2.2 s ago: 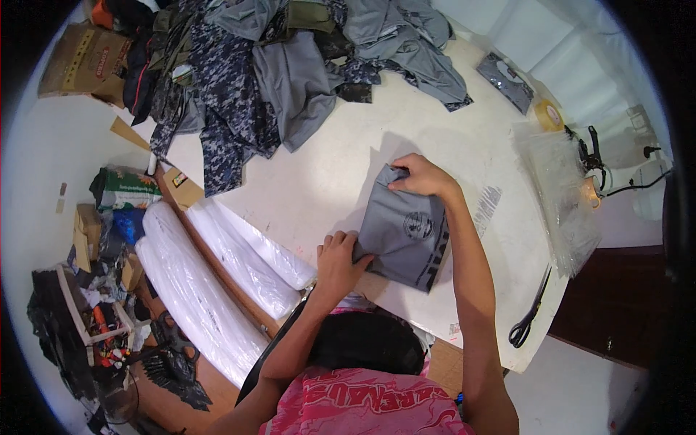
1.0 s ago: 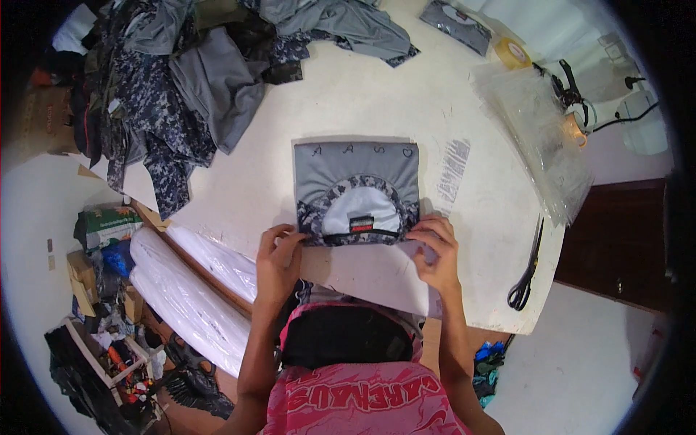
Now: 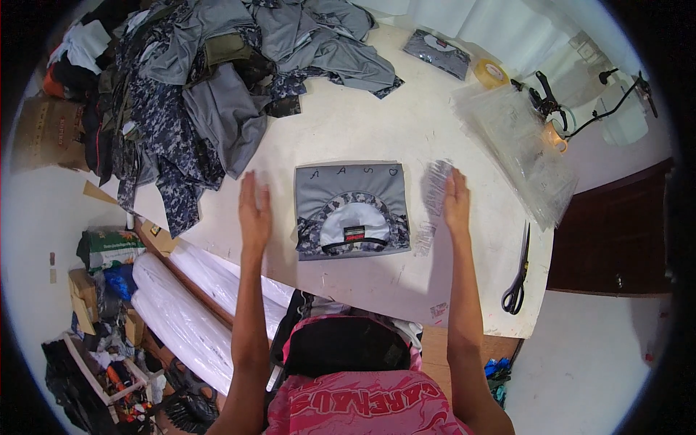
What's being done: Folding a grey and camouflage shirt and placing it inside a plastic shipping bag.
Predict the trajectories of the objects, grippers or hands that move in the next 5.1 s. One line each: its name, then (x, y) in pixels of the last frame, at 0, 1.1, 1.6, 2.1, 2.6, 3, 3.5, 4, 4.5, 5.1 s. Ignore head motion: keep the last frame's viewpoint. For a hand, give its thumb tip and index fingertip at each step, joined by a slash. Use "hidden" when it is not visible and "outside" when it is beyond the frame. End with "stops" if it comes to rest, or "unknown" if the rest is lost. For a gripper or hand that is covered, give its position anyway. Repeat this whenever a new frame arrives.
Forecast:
clear plastic bag: hidden (517, 144) (518, 144) (526, 147) (430, 153) (367, 146) (352, 162) (356, 169) (354, 181) (350, 185)
left hand: (261, 186)/(251, 172) (330, 209)/(328, 182) (329, 207)/(326, 182) (332, 207)/(327, 182) (407, 192)/(412, 194) (365, 176)/(368, 180) (315, 167)/(319, 164) (317, 187)/(318, 180) (289, 203)/(291, 198) (281, 204)/(285, 199)
right hand: (448, 181)/(455, 171) (522, 189)/(526, 179) (524, 192)/(526, 188) (535, 191)/(537, 186) (418, 222)/(412, 206) (391, 217)/(389, 206) (397, 236)/(394, 229) (396, 231)/(408, 210) (409, 238)/(420, 214) (423, 235)/(427, 221)

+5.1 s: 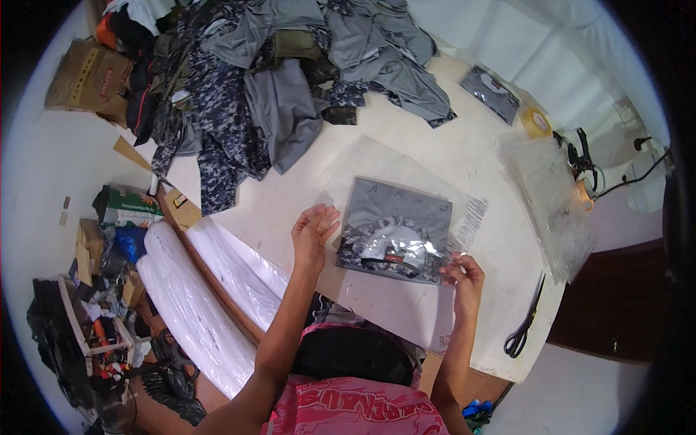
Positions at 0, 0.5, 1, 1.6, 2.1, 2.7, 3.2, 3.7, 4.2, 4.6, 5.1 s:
clear plastic bag: (389, 207) (395, 213) (401, 221) (396, 212) (396, 211) (397, 207) (400, 217) stops
left hand: (319, 210)/(323, 206) (326, 235)/(323, 225) (335, 261)/(339, 240) (342, 245)/(321, 214) (326, 228)/(321, 219) (326, 220)/(324, 212) (331, 233)/(327, 209) (340, 260)/(346, 247) (329, 231)/(343, 233) (334, 243)/(339, 234) (326, 243)/(333, 242)
right hand: (448, 267)/(453, 255) (460, 264)/(465, 250) (471, 249)/(476, 236) (465, 254)/(471, 238) (459, 262)/(466, 246) (451, 268)/(458, 254) (461, 271)/(466, 264) (468, 262)/(475, 246) (469, 260)/(477, 244) (475, 261)/(483, 247) (489, 255)/(508, 239)

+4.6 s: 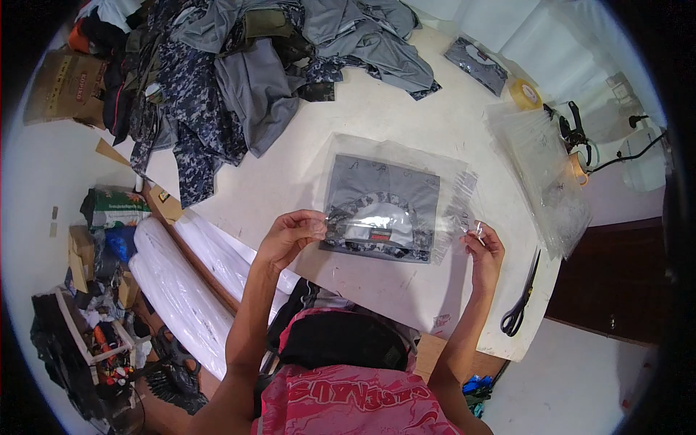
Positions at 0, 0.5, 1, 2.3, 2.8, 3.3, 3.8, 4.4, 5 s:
clear plastic bag: (394, 198) (389, 199) (392, 203) (397, 203) (401, 200) (400, 200) (413, 206) (430, 218) (429, 217)
left hand: (317, 225)/(322, 215) (309, 225)/(317, 224) (342, 236)/(351, 241) (328, 175)/(343, 187) (335, 171)/(341, 177) (340, 172)/(341, 175) (359, 193)/(364, 195) (367, 196)/(378, 201) (354, 193)/(355, 195)
right hand: (468, 238)/(476, 223) (483, 231)/(502, 214) (381, 225)/(379, 204) (378, 239)/(389, 204) (378, 242)/(390, 205) unknown

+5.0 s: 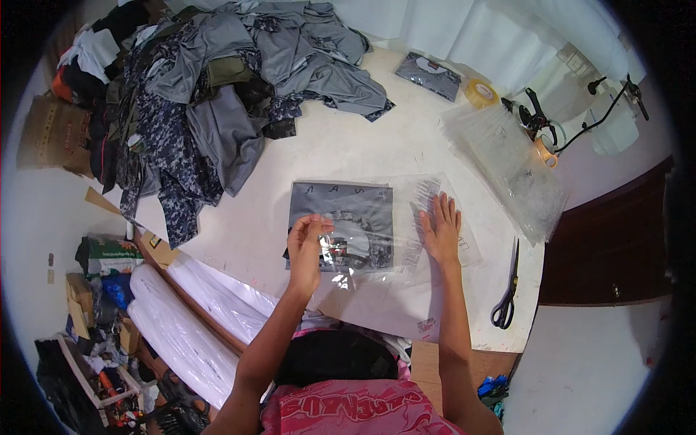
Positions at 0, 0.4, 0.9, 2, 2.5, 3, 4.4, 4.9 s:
clear plastic bag: (397, 228) (366, 206) (308, 174) (308, 175) (318, 134) (315, 133) (344, 146) (340, 171)
left hand: (320, 217)/(321, 219) (308, 185)/(310, 189) (262, 229)/(265, 229) (325, 208)/(317, 174) (336, 158)/(331, 130) (274, 169)/(277, 170) (293, 171)/(302, 170) (288, 192)/(297, 190)
right hand: (421, 215)/(436, 197) (355, 239)/(383, 193) (321, 233)/(316, 208) (331, 230)/(320, 203) (346, 181)/(332, 155) (337, 178)/(323, 160) (397, 213)/(395, 206) (394, 187)/(391, 179)

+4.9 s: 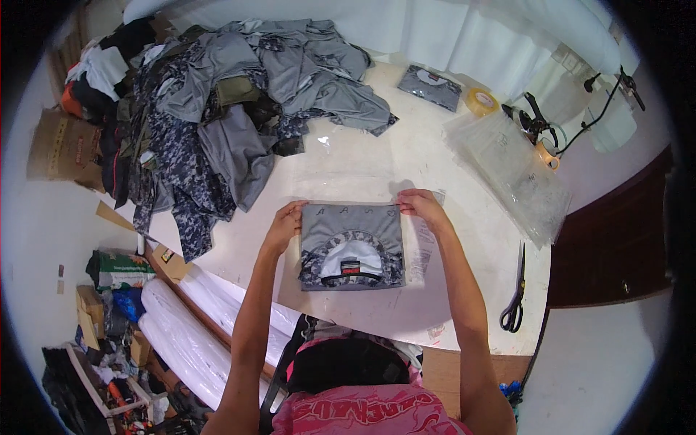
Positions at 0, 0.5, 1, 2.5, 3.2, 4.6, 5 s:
folded grey shirt with camouflage collar: (351, 246) (356, 259) (358, 268) (366, 249) (375, 207) (374, 199) (374, 199)
clear plastic bag: (350, 185) (360, 203) (361, 225) (368, 212) (376, 180) (375, 243) (375, 243)
left hand: (300, 206)/(309, 204) (309, 219)/(314, 226) (314, 252)/(314, 259) (325, 265)/(337, 247) (329, 240)/(348, 218) (312, 229)/(311, 217) (362, 220)/(357, 195)
right hand: (403, 200)/(400, 192) (412, 243)/(413, 227) (410, 271)/(413, 252) (409, 270)/(400, 256) (425, 249)/(416, 224) (432, 226)/(440, 215) (397, 199)/(406, 184)

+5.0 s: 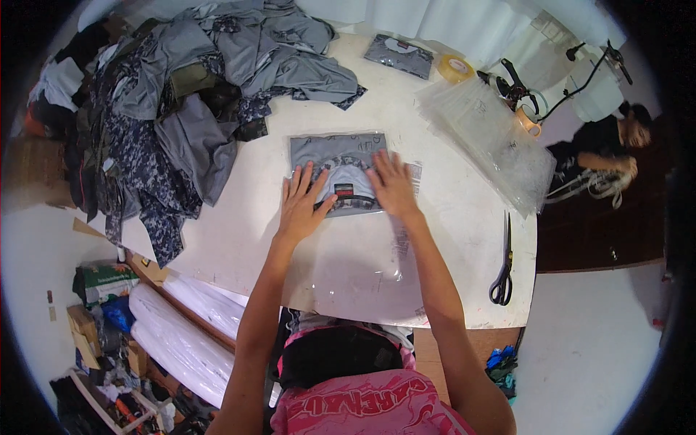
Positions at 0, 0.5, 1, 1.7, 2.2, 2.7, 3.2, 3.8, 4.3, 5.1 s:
folded grey shirt with camouflage collar: (343, 175) (343, 175) (343, 175) (346, 191) (346, 195) (344, 196) (347, 197) (353, 196) (350, 200) (353, 255)
clear plastic bag: (350, 220) (356, 221) (355, 218) (364, 221) (364, 225) (363, 226) (360, 230) (368, 237) (357, 240) (354, 214)
left hand: (333, 200)/(325, 173) (334, 259)/(318, 230) (355, 276)/(357, 266) (375, 306)/(386, 295) (377, 310)/(388, 297) (378, 306)/(389, 296) (375, 312)/(385, 302) (364, 191)/(359, 164) (294, 247)/(302, 224) (294, 190)/(295, 188)
right hand: (368, 173)/(376, 156) (413, 287)/(410, 287) (366, 307)/(366, 291) (381, 215)/(394, 201) (382, 213)/(394, 197) (383, 205)/(394, 194) (383, 222)/(406, 203) (381, 194)/(380, 169) (415, 251)/(408, 234) (402, 191)/(402, 186)

